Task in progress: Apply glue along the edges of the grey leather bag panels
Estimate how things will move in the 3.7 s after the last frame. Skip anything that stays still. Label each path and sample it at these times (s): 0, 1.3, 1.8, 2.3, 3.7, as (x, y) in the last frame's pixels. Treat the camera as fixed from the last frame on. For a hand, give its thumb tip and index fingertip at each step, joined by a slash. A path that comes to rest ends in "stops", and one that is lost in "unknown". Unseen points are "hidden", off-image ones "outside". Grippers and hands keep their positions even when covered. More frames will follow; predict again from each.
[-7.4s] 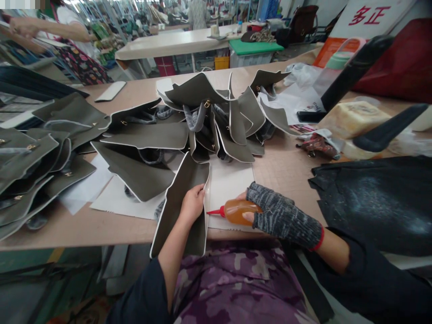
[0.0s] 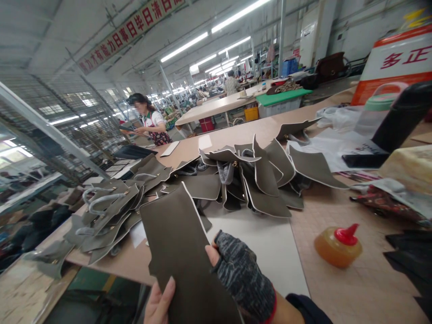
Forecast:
amber glue bottle with red nozzle: (337, 248) (337, 248) (337, 248) hidden (269, 276)
grey leather bag panel: (182, 257) (213, 256) stops
left hand: (172, 277)/(167, 262) (231, 267)/(226, 264) (227, 261)/(231, 267) stops
right hand: (211, 243)/(212, 250) (257, 276)/(252, 266) (340, 263)/(379, 244) unknown

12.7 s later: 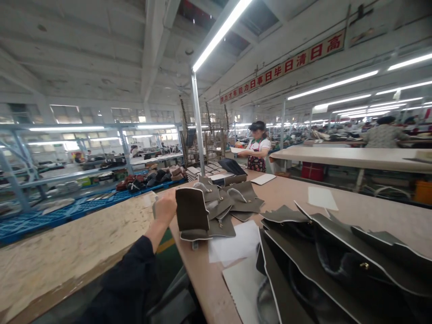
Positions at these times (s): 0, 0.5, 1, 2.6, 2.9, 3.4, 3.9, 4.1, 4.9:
grey leather bag panel: (192, 212) outside outside outside outside outside outside outside outside
left hand: (175, 196)/(177, 191) (215, 274)/(211, 263) unknown

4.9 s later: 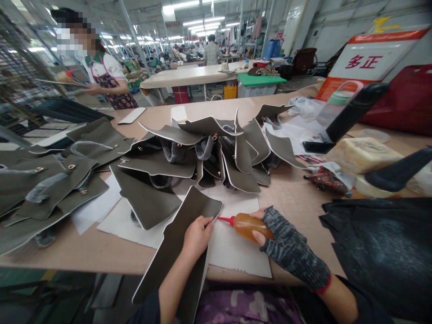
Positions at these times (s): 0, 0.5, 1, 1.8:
amber glue bottle with red nozzle: (251, 228) (252, 234) (252, 253) hidden
right hand: (258, 230)/(253, 217) (258, 236)/(255, 224) (260, 254)/(255, 240) unknown

